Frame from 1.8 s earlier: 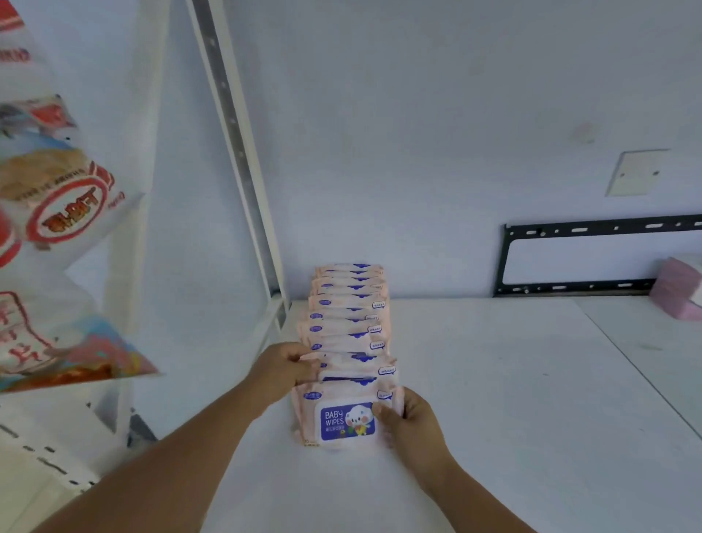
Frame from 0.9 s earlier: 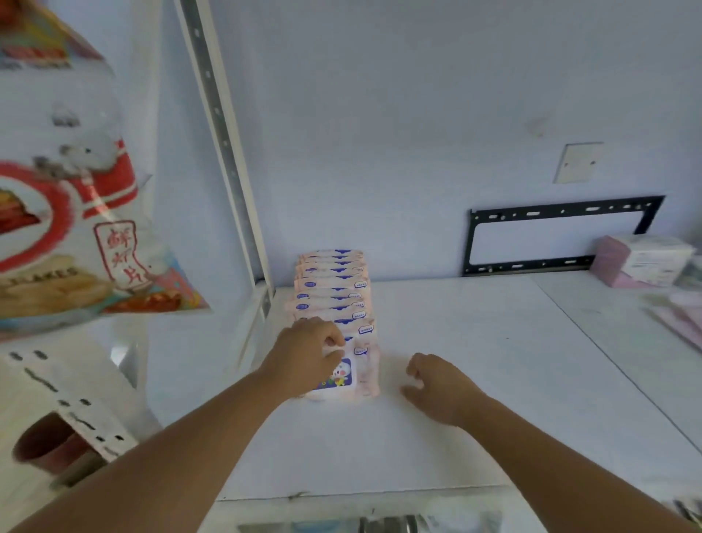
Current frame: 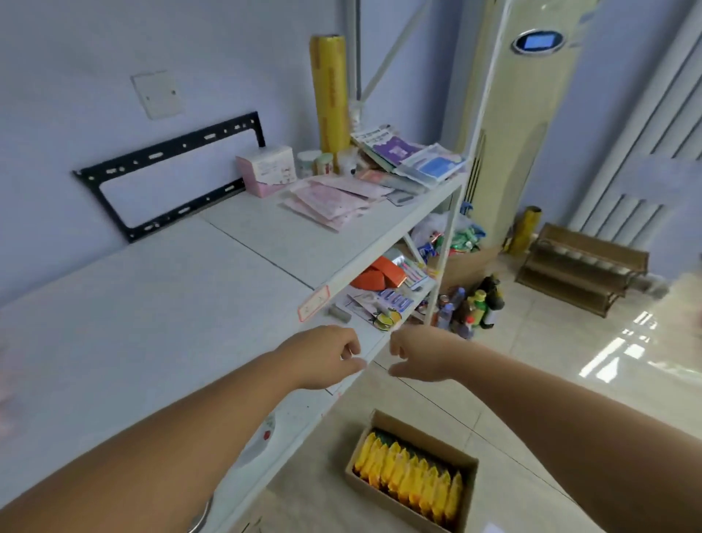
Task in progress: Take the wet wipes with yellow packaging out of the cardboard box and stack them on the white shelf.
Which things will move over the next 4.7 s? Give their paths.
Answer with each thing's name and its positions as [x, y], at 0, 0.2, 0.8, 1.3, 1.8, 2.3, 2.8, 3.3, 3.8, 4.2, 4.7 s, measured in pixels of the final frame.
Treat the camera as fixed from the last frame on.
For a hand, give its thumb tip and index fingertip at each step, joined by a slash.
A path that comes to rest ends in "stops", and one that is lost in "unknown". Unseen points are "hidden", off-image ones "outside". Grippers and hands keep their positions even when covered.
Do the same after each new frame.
yellow baby wipes pack: [441, 496] [441, 496] [441, 496] [441, 496] [441, 496] [441, 496] [441, 496] [438, 480] [421, 466] [418, 450] [419, 401]
yellow baby wipes pack: [454, 497] [454, 497] [454, 497] [454, 497] [454, 497] [454, 497] [451, 499] [448, 500] [437, 485] [430, 473] [435, 426]
left hand: [366, 359]/[359, 350] [410, 376]/[399, 368] [421, 446]/[407, 444] [415, 469]/[405, 473] [414, 494]/[403, 495] [437, 508]/[425, 504] [433, 504]/[431, 505] [432, 484]/[427, 482] [405, 449]/[401, 451] [402, 432]/[402, 435] [402, 386]/[403, 389]
right hand: [388, 368]/[394, 350] [442, 376]/[447, 361] [480, 452]/[480, 444] [464, 473]/[465, 467] [454, 484]/[452, 479] [460, 481]/[453, 476] [456, 478]/[456, 480] [457, 484]/[451, 485] [445, 465]/[444, 469] [444, 456]/[441, 459] [441, 426]/[436, 423]

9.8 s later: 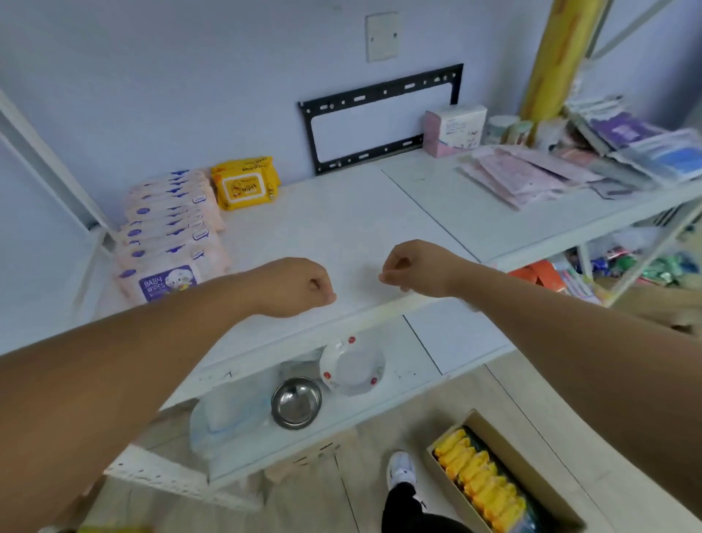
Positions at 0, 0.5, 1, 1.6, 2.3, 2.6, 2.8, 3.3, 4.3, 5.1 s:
yellow baby wipes pack: [500, 501] [500, 501] [500, 501] [500, 501] [500, 501] [500, 501] [500, 501] [507, 499] [523, 434] [557, 308]
yellow baby wipes pack: [509, 514] [509, 514] [509, 514] [509, 514] [509, 514] [509, 514] [509, 514] [509, 523] [542, 469] [594, 342]
left hand: [332, 294]/[328, 299] [490, 369]/[475, 373] [620, 476]/[603, 476] [534, 496]/[526, 502] [507, 516]/[497, 516] [498, 519]/[489, 512] [491, 520]/[485, 513] [494, 510]/[491, 505] [502, 416]/[505, 422] [534, 304]/[537, 310]
right hand: [380, 276]/[390, 278] [554, 368]/[560, 374] outside [624, 519]/[629, 524] [545, 525]/[550, 532] [534, 526]/[530, 503] [526, 519]/[522, 491] [519, 515]/[523, 510] [562, 458]/[571, 461] [627, 347]/[608, 333]

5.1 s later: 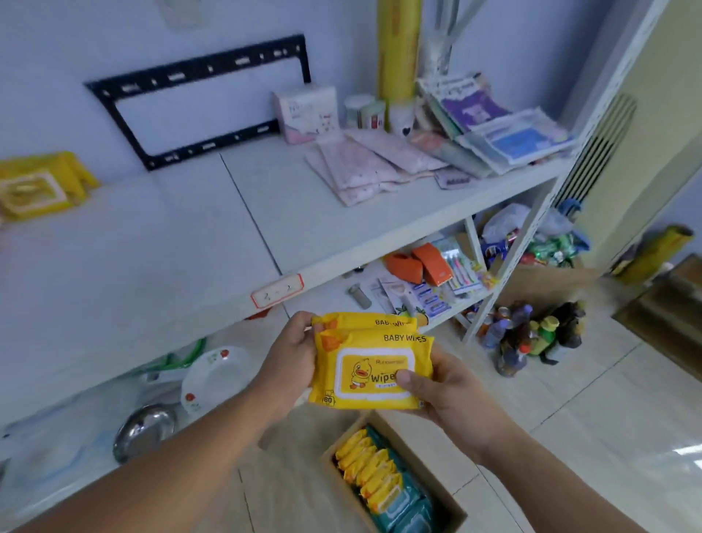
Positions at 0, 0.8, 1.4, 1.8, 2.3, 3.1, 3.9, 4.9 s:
yellow baby wipes pack: [365, 325] [52, 233] [46, 219] [42, 195] [41, 189] [43, 187] [43, 187] hidden
yellow baby wipes pack: [371, 370] [73, 290] [56, 253] [44, 223] [31, 212] [36, 212] [36, 212] hidden
left hand: [324, 327]/[329, 333] outside outside outside outside outside/[2, 193] [69, 309]/[76, 305] [372, 497]/[363, 488]
right hand: [400, 375]/[393, 357] [117, 283]/[111, 260] [83, 254]/[85, 240] [66, 221]/[67, 210] [57, 199]/[67, 198] [61, 196]/[92, 191] [153, 305]/[175, 290] outside

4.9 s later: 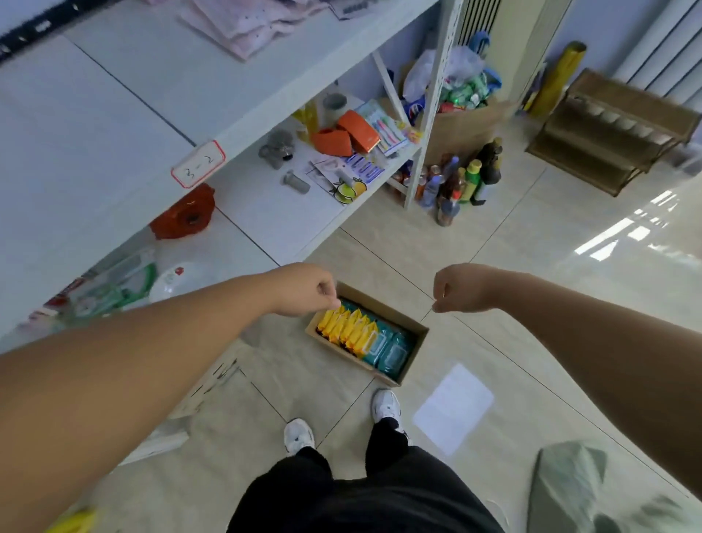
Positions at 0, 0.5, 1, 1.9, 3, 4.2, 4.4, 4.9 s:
yellow baby wipes pack: [358, 332] [358, 332] [358, 332] [358, 332] [361, 318] [310, 135] [242, 63] outside
yellow baby wipes pack: [365, 339] [365, 339] [365, 339] [365, 339] [365, 339] [353, 157] [300, 91] outside
left hand: [340, 302]/[332, 301] [347, 310]/[339, 312] [353, 324]/[347, 330] [354, 343]/[349, 342] [349, 311]/[346, 311] [280, 123]/[281, 134] [198, 52]/[196, 69] outside
right hand: [433, 306]/[441, 300] [429, 315]/[439, 313] [410, 321]/[418, 325] [376, 338]/[378, 322] [371, 339]/[375, 332] [378, 160]/[369, 150] [336, 91]/[324, 74] [47, 75]/[47, 63]

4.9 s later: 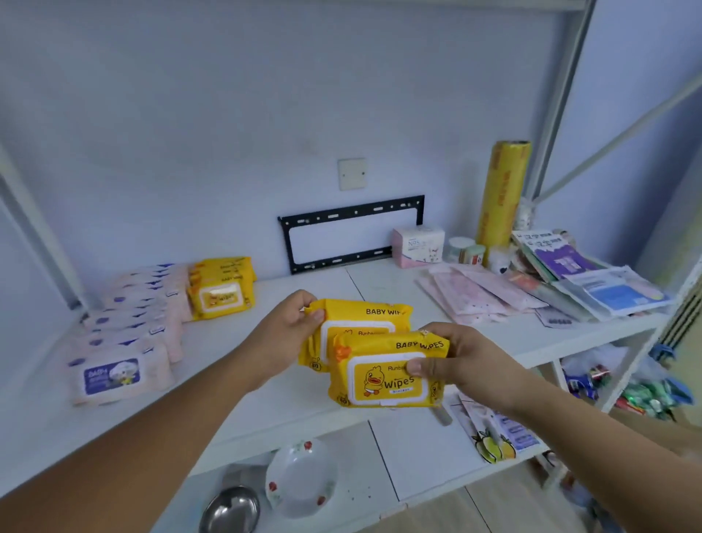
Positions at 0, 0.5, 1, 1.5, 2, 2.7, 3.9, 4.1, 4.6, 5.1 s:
yellow baby wipes pack: [353, 323] [208, 322] [218, 304] [218, 294] [220, 290] [211, 285] hidden hidden hidden hidden
yellow baby wipes pack: [388, 371] [224, 357] [226, 328] [221, 314] [217, 307] [216, 308] hidden hidden hidden hidden
left hand: [325, 307]/[322, 317] [191, 309]/[195, 308] [202, 294]/[204, 292] [193, 291]/[189, 295] [192, 289]/[184, 293] [194, 304]/[195, 306] [484, 427]/[479, 435] [491, 483]/[488, 489] outside outside
right hand: [412, 365]/[412, 355] [245, 354]/[252, 349] [242, 327]/[246, 323] [233, 315]/[236, 307] [231, 304]/[234, 296] [254, 308]/[268, 307] [520, 475]/[526, 485] outside outside outside

